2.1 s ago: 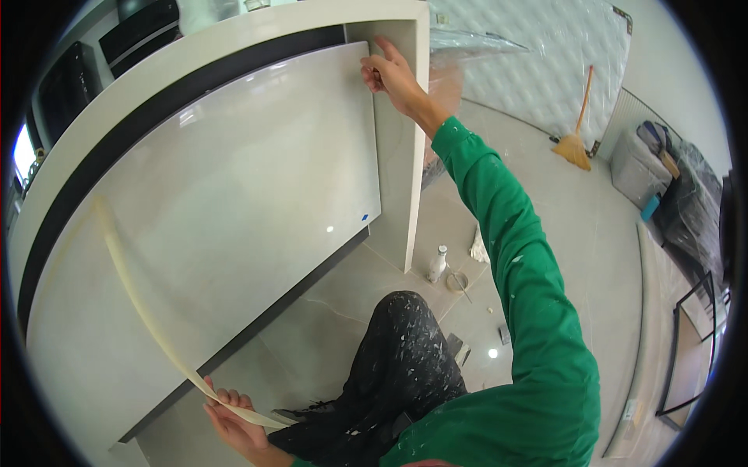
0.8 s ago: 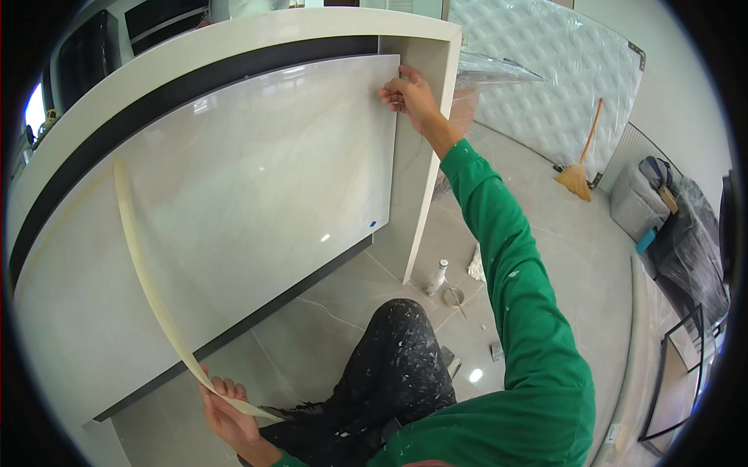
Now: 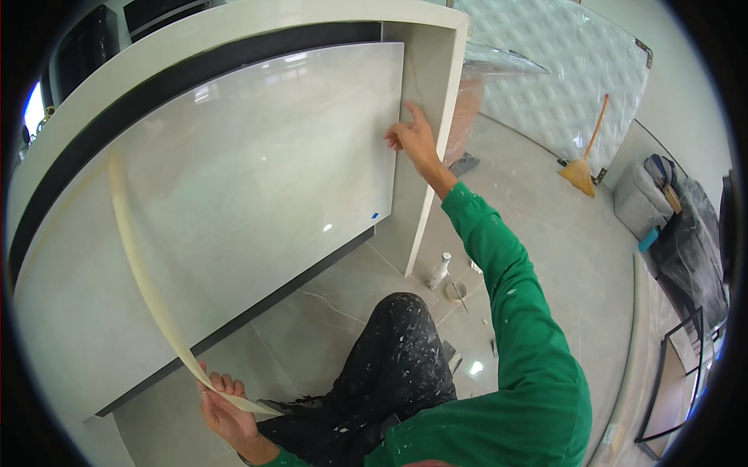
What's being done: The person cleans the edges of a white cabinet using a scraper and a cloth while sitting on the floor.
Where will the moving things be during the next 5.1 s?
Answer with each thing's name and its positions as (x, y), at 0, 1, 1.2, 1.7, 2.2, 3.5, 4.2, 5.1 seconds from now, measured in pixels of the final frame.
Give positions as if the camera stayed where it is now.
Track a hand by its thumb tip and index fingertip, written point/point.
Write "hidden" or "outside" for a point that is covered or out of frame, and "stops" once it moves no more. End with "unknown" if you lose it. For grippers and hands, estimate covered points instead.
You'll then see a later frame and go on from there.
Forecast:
long cream masking tape strip: (150, 294) (196, 304) (193, 309) (183, 317) (169, 390) outside outside outside
left hand: (203, 391)/(199, 360) (245, 392)/(248, 362) (254, 406)/(256, 372) (238, 373)/(246, 354) (89, 375)/(93, 346) outside outside outside
right hand: (395, 128)/(405, 107) (240, 255)/(226, 267) (199, 304)/(190, 324) (271, 367)/(270, 376) (318, 415)/(316, 415) (250, 379)/(246, 382) outside outside

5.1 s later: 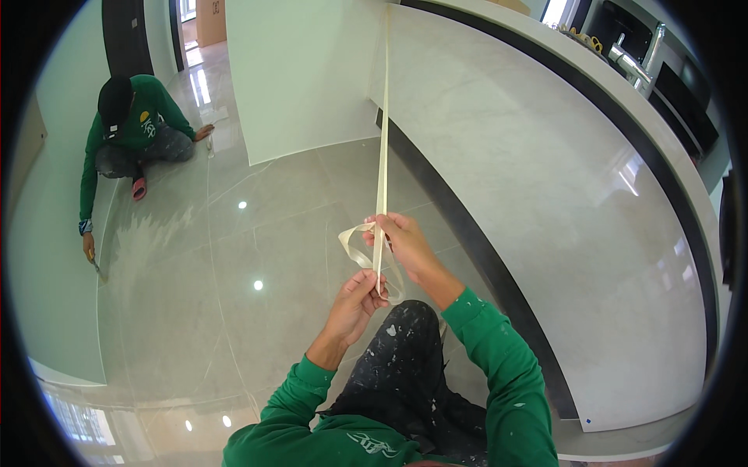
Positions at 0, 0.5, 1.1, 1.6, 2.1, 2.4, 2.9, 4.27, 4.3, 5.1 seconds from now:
long cream masking tape strip: (378, 233) (370, 233) (594, 333) (605, 377) (530, 452) (514, 445) outside outside stops
left hand: (370, 273)/(381, 279) (391, 303)/(404, 306) (476, 306)/(466, 272) (571, 339)/(577, 343) (518, 386)/(529, 354) outside/(500, 453) outside (491, 372)/(493, 375) (491, 372)/(493, 375) (455, 339)/(461, 324)
right hand: (381, 215)/(366, 222) (382, 250)/(371, 256) (650, 356)/(652, 327) (597, 403)/(605, 393) (520, 461)/(523, 455) outside outside outside outside outside

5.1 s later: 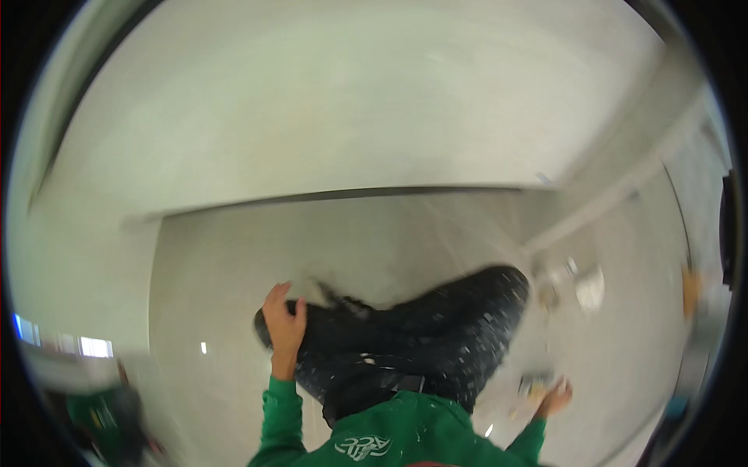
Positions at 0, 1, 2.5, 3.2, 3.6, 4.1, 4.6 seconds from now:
shorter cream masking tape strip: hidden hidden (107, 206) (107, 206) (101, 199) (89, 215) (70, 224)
left hand: (304, 299)/(292, 285) (312, 435)/(297, 442) (289, 442)/(300, 459) (278, 433)/(276, 449) (278, 432)/(281, 450) (269, 438)/(281, 455) (262, 434)/(278, 448)
right hand: (563, 380)/(567, 382) (296, 260)/(284, 237) (142, 212)/(145, 213) (143, 202)/(145, 200) (139, 199)/(141, 201) (130, 201)/(131, 201) (120, 207)/(120, 209)

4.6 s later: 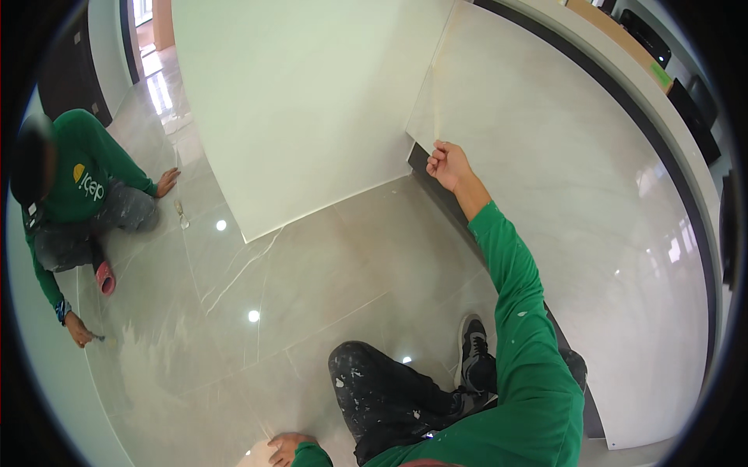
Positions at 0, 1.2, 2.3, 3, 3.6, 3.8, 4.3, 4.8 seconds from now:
shorter cream masking tape strip: (437, 79) (476, 101) (381, 371) (583, 408) hidden hidden outside (571, 466)
left hand: (274, 437)/(272, 456) (270, 411)/(263, 425) (270, 408)/(263, 420) (290, 374)/(275, 374) (517, 390)/(527, 372) (528, 451)/(535, 444) (554, 432)/(552, 427) (522, 431)/(519, 433)
right hand: (438, 143)/(438, 145) (454, 172)/(453, 178) (389, 321)/(385, 320) (612, 456)/(618, 442) outside/(585, 462) outside (513, 459)/(513, 457) (516, 449)/(522, 448)

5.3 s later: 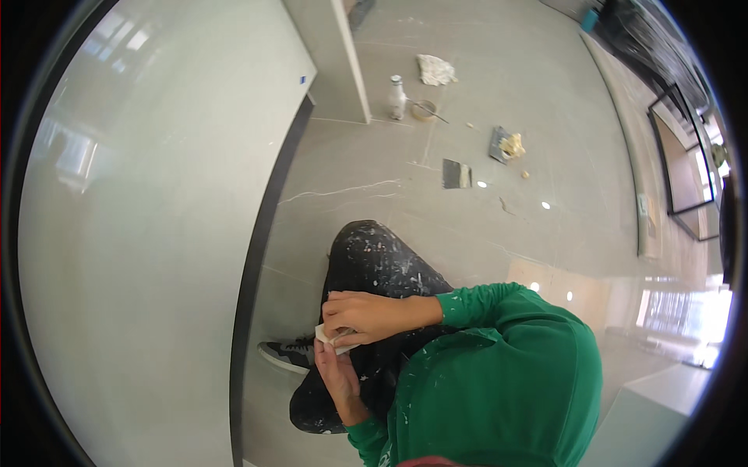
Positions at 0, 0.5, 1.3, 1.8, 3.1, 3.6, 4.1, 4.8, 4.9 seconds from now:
shorter cream masking tape strip: (328, 337) (296, 342) (335, 328) (344, 236) (521, 142) (518, 140) (520, 146) stops
left hand: (323, 342)/(324, 323) (286, 356)/(284, 337) (328, 344)/(340, 326) (286, 413)/(293, 396) (294, 416)/(286, 424) (291, 420)/(285, 429) (293, 422)/(287, 430) (294, 419)/(289, 427) (294, 415)/(288, 423)
right hand: (341, 344)/(338, 335) (340, 329)/(326, 299) (341, 332)/(329, 323) (341, 233)/(344, 224) (521, 143)/(523, 144) (520, 133)/(523, 131) (385, 138)/(380, 141) (319, 158)/(328, 150) (333, 169)/(336, 161)

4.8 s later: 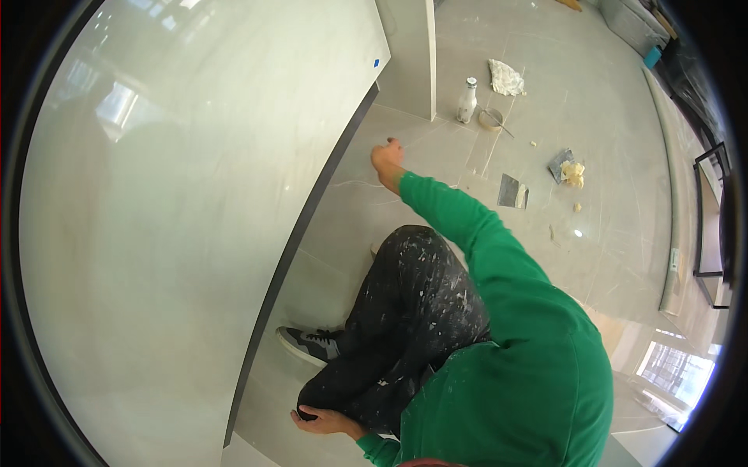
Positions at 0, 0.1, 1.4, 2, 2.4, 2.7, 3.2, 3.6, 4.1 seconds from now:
left hand: (300, 406)/(292, 412) (301, 403)/(292, 407) (302, 394)/(265, 398) (657, 261)/(700, 177) (654, 93)/(674, 75) (568, 39)/(573, 19) (514, 145)/(524, 127) (464, 201)/(467, 180) (510, 188)/(511, 172)
right hand: (382, 144)/(392, 137) (395, 158)/(399, 151) (595, 316)/(610, 318) (594, 318)/(607, 316) (591, 318)/(604, 314) (588, 320)/(602, 316) (610, 296)/(616, 301) (575, 222)/(575, 214) (575, 181)/(580, 161)

